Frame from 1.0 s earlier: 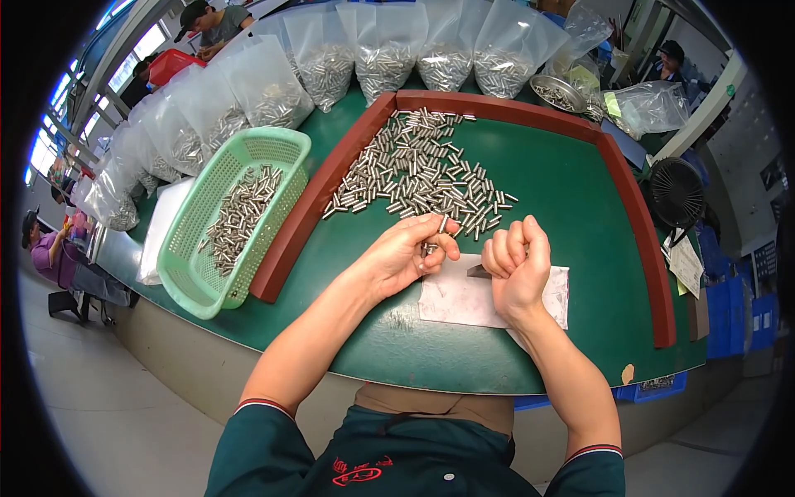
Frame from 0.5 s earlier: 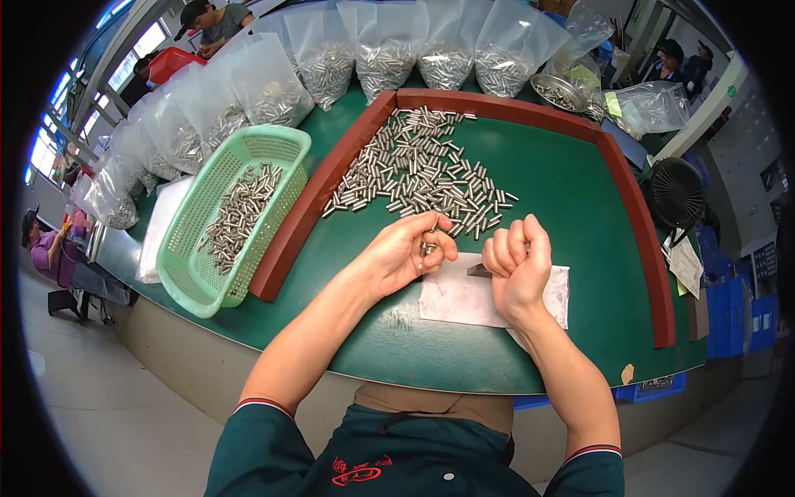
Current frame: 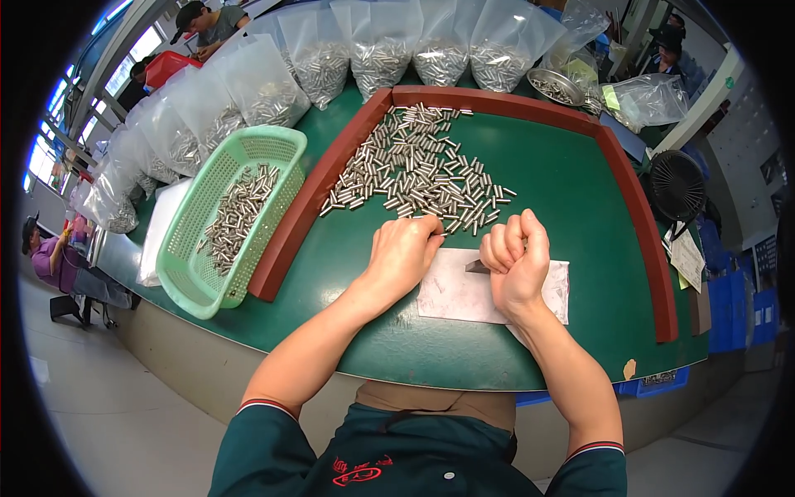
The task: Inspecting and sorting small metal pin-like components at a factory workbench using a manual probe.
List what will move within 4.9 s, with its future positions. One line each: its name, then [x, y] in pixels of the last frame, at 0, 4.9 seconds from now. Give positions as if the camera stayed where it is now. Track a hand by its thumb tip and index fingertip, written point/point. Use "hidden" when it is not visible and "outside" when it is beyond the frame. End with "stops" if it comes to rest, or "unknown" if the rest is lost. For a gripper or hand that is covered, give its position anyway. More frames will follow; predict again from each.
left hand: [437, 238]/[433, 233] [427, 201]/[430, 209]

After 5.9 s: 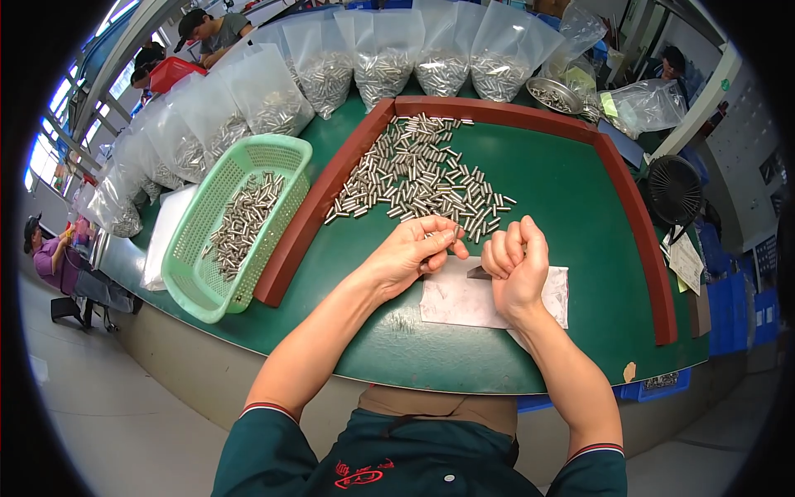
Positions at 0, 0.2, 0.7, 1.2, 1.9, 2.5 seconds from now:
handful of metal pins: [427, 240] [433, 260] [431, 266] [432, 265] [433, 264] [416, 257]
left hand: [453, 234]/[457, 237] [455, 265]/[448, 265] [445, 275]/[441, 270] [446, 274]/[442, 270] [446, 274]/[440, 271] [437, 224]/[448, 231]

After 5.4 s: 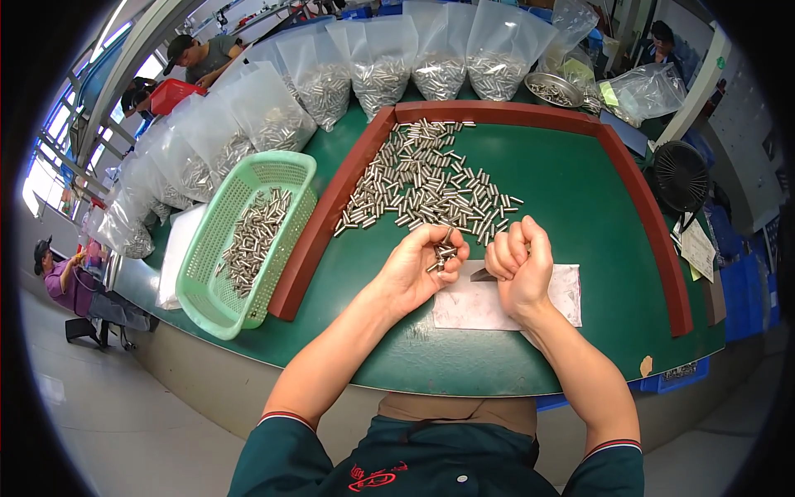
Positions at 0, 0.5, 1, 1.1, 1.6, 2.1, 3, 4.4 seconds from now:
dark metal probe tool: hidden hidden hidden [482, 274] [481, 276] [481, 275] [474, 282] [484, 290]
handful of metal pins: [441, 255] [421, 244] hidden hidden hidden hidden hidden hidden
small metal pin: hidden hidden hidden hidden [427, 252] [441, 250] [433, 228] [466, 290]
left hand: [442, 228]/[454, 240] [424, 212]/[437, 224] [247, 204]/[237, 193] [317, 210]/[311, 203] [420, 258]/[414, 253] [433, 256]/[429, 251] [426, 232]/[432, 224] [457, 293]/[454, 288]

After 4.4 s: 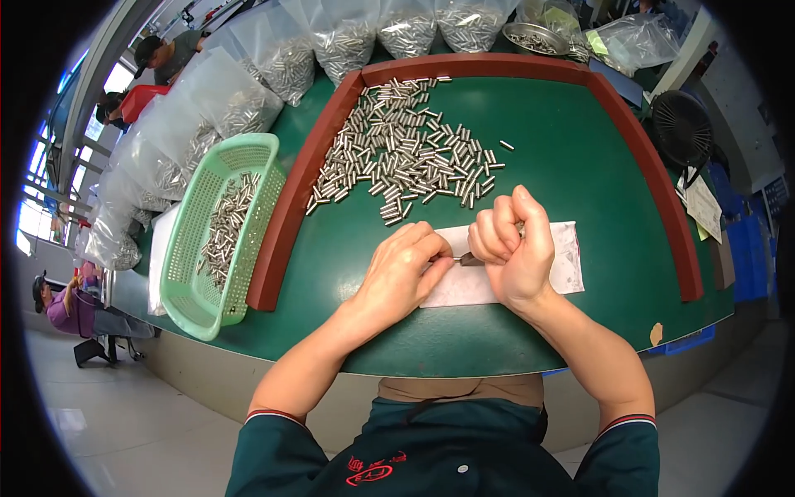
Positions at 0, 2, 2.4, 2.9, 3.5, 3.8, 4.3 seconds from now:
small metal pin: [452, 260] [450, 252] [398, 232] hidden hidden hidden hidden
small metal pin: [507, 145] [507, 145] [507, 145] [524, 145] [330, 280] [304, 314] [278, 348]
left hand: [443, 264]/[439, 258] [435, 256]/[433, 251] [393, 190]/[409, 204] [493, 143]/[500, 135] [326, 282]/[318, 279] [308, 310]/[303, 310] [296, 333]/[296, 327]
right hand: [517, 185]/[516, 244] [513, 188]/[513, 246] [474, 224]/[476, 271] [467, 235]/[464, 269] [496, 207]/[498, 255] [507, 198]/[512, 249] [508, 196]/[514, 246]

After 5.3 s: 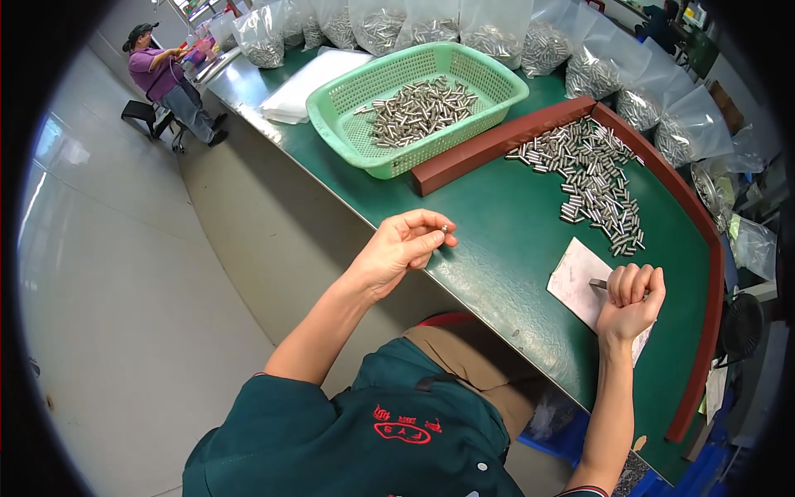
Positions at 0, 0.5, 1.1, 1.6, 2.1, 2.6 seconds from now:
dark metal probe tool: hidden hidden [600, 285] [601, 286] [616, 286] hidden
left hand: [440, 235]/[447, 230] [431, 227]/[448, 229] [419, 206]/[444, 225] [436, 111]/[430, 90] [559, 218]/[560, 214] [557, 222]/[558, 216]

